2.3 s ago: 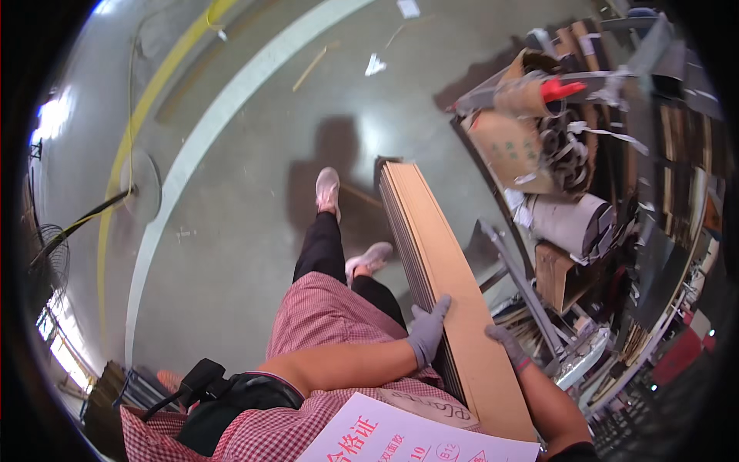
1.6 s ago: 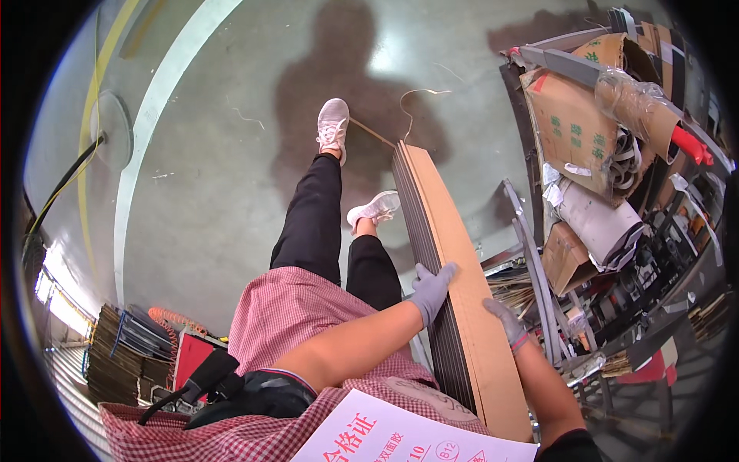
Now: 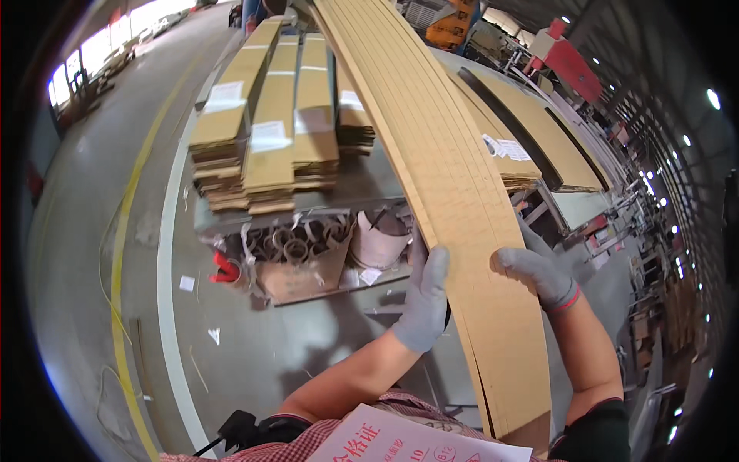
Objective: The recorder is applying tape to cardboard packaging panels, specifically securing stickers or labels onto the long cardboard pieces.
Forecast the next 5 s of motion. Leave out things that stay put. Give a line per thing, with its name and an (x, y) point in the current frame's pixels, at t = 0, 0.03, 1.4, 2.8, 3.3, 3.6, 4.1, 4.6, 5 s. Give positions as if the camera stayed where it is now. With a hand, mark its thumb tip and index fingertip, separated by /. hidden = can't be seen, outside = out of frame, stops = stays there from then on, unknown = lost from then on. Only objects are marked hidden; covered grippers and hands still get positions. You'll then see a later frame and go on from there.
long cardboard panel bundle: (450, 185) (458, 179) (451, 180) (468, 172) (468, 172) (468, 172) (458, 190) stops
white tape roll: (490, 146) (490, 146) (490, 146) (487, 154) (499, 201) (488, 220) (426, 234) (509, 203) (496, 216)
left hand: (431, 247)/(450, 228) (440, 237)/(458, 221) (419, 186)/(410, 163) (460, 185)/(453, 192) (481, 233)/(471, 235) (433, 254)/(431, 251) (425, 255)/(421, 251) (497, 227)/(493, 221) (485, 219)/(488, 202)
right hand: (498, 259)/(484, 204) (501, 248)/(487, 201) (463, 242)/(467, 210) (486, 179)/(489, 175) (513, 229)/(507, 227) (485, 236)/(478, 232) (461, 237)/(467, 204) (515, 216)/(517, 220) (491, 227)/(501, 232)

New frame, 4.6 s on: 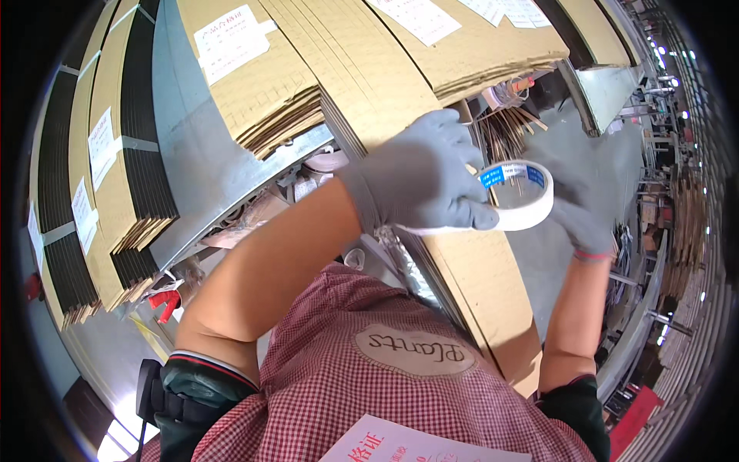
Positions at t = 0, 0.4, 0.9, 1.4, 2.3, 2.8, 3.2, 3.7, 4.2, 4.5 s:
long cardboard panel bundle: (387, 121) (387, 121) (422, 206) (472, 289) (475, 280) (475, 280) (461, 296) (485, 304) (485, 304) (478, 314)
white tape roll: (513, 195) (482, 168) (511, 240) (488, 200) (545, 160) (384, 219) (353, 262) (510, 199) (526, 20) (434, 11)
left hand: (478, 226)/(474, 194) (451, 218)/(459, 181) (435, 300)/(421, 287) (426, 263)/(404, 255) (359, 302)/(338, 300) (401, 226)/(397, 221) (348, 280)/(342, 256) (472, 219)/(473, 187) (374, 214)/(379, 196) (460, 269)/(490, 264)
right hand: (524, 190)/(525, 194) (475, 171)/(494, 176) (516, 227)/(501, 221) (504, 217)/(479, 204) (544, 209)/(532, 193) (469, 168)/(465, 134) (415, 227)/(430, 159) (524, 189)/(521, 186) (524, 56)/(544, 62) (491, 262)/(520, 195)

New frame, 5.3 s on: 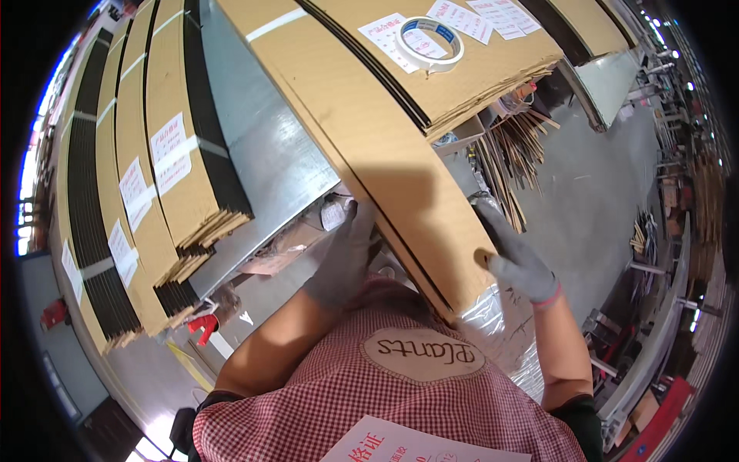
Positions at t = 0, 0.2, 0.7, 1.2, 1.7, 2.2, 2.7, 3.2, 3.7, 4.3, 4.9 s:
long cardboard panel bundle: (352, 115) (352, 125) (357, 117) (362, 99) (362, 99) (362, 99) (362, 99) (336, 129) (347, 114) (312, 79) (251, 47)
white tape roll: (430, 44) (430, 44) (430, 44) (432, 43) (537, 101) (510, 191) (483, 170) (392, 240) (508, 202) (516, 100) (403, 11)
white label with red print: hidden hidden hidden (442, 281) (425, 205) (423, 206) (423, 206) (419, 213) (444, 248) (440, 243) (310, 122)
left hand: (373, 206)/(386, 193) (380, 188)/(409, 186) (375, 206)/(378, 193) (421, 298)/(406, 281) (391, 229)/(415, 214) (387, 252)/(395, 234) (370, 247)/(369, 247) (403, 243)/(406, 234) (482, 213)/(478, 198) (473, 220)/(491, 188) (342, 146)/(308, 121)
right hand: (481, 262)/(478, 205) (480, 244)/(460, 210) (503, 232)/(500, 188) (457, 73)/(453, 50) (530, 137)/(531, 126) (502, 232)/(500, 219) (479, 175)/(474, 166) (427, 243)/(427, 178) (496, 198)/(495, 198) (515, 127)/(520, 111) (452, 213)/(436, 190)

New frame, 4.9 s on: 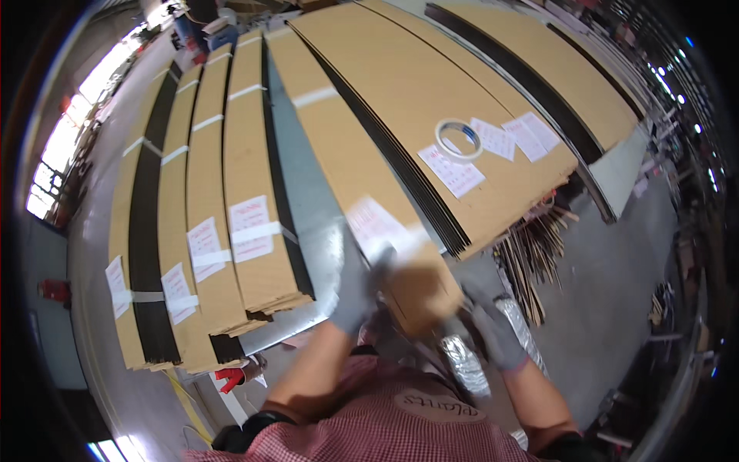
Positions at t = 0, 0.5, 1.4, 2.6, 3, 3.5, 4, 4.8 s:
long cardboard panel bundle: (335, 150) (358, 118) (404, 173) stops
long cardboard panel bundle: (398, 110) (398, 110) (422, 143) (466, 203) (466, 203) (466, 203) (466, 203) (500, 255)
white tape roll: (458, 139) (458, 139) (448, 217) (575, 250) (567, 259) (557, 271) (551, 269) (563, 259)
white label with red print: (379, 229) (369, 151) stops
white label with red print: (451, 167) (451, 167) (435, 153) (506, 271) (506, 271) (506, 271) (506, 271) (570, 373)
foil-wrapped support stand: (485, 364) (511, 353) (539, 377) stops
left hand: (400, 252)/(372, 224) (376, 167)/(352, 157) (460, 199)/(452, 194) (456, 340)/(446, 337) (466, 305)/(471, 298) (530, 285)/(540, 257) (518, 300)/(545, 285) (553, 347)/(549, 338)
right hand: (482, 313)/(470, 294) (540, 344)/(532, 350) (503, 231)/(469, 228) (565, 280)/(559, 277) (515, 279)/(517, 240) (557, 258)/(550, 256) (545, 268)/(561, 269) (565, 283)/(554, 270)

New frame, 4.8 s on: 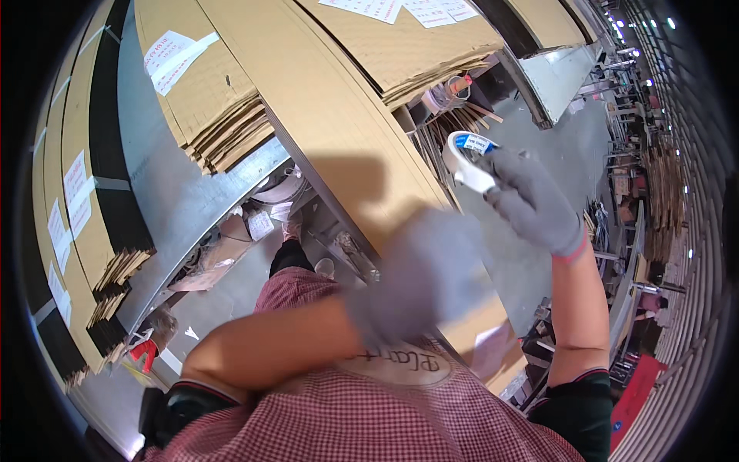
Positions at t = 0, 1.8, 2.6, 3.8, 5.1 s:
long cardboard panel bundle: (358, 156) (389, 208) (389, 208) (389, 208) (219, 53)
white tape roll: (476, 161) (481, 166) (505, 142) (483, 190) (405, 41)
white label with red print: (491, 346) (493, 352) hidden hidden (252, 121)
foil-wrapped support stand: (458, 311) (458, 311) (458, 311) (458, 311) (441, 296)
left hand: (467, 289)/(461, 274) (428, 192)/(419, 160) (310, 279)/(295, 281) (428, 208)/(426, 183) (215, 15)/(209, 3)
right hand: (481, 198)/(462, 177) (482, 148)/(479, 148) (486, 161)/(483, 139) (483, 167)/(473, 169) (476, 257)/(473, 234)

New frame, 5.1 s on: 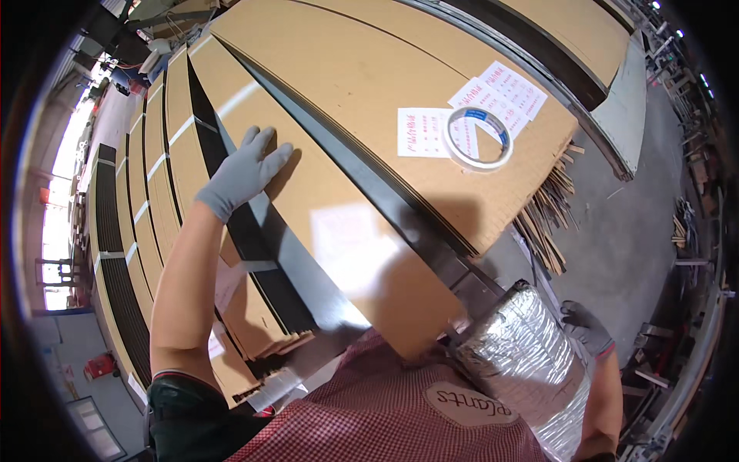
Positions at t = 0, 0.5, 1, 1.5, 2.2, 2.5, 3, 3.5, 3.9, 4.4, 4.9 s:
long cardboard panel bundle: (300, 185) (292, 136) stops
long cardboard panel bundle: (369, 98) (369, 98) (386, 98) (408, 120) (484, 204) (484, 204) (470, 213) (458, 194) (458, 194) (520, 278) (498, 242)
white tape roll: (478, 139) (450, 124) (383, 238) (383, 243) (551, 297) (609, 211) (599, 228) (587, 246) (569, 229) (589, 227) hidden
white label with red print: (352, 246) (313, 171) stops
white label with red print: (433, 133) (433, 133) (436, 149) (426, 158) (542, 260) (542, 260) (520, 267) (542, 302) (542, 302) (601, 392) (604, 393)
foil-wrapped support stand: (531, 370) (544, 322) (571, 353) stops
left hand: (281, 152)/(268, 129) (429, 116)/(414, 105) (426, 185)/(418, 176) (436, 205)/(424, 197) (545, 318)/(533, 307) (464, 365)/(457, 364) (480, 299)/(475, 278) (557, 282)/(553, 257) (545, 291)/(572, 272) (573, 347)/(573, 334) (485, 299)/(487, 296)
right hand: (564, 331)/(563, 307) (570, 306)/(563, 289) (525, 222)/(487, 208) (522, 215)/(473, 214) (596, 359)/(588, 345) (597, 271)/(590, 264) (517, 299)/(513, 246) (604, 246)/(590, 231) (565, 244)/(579, 241) (601, 276)/(593, 265) (534, 243)/(527, 235)

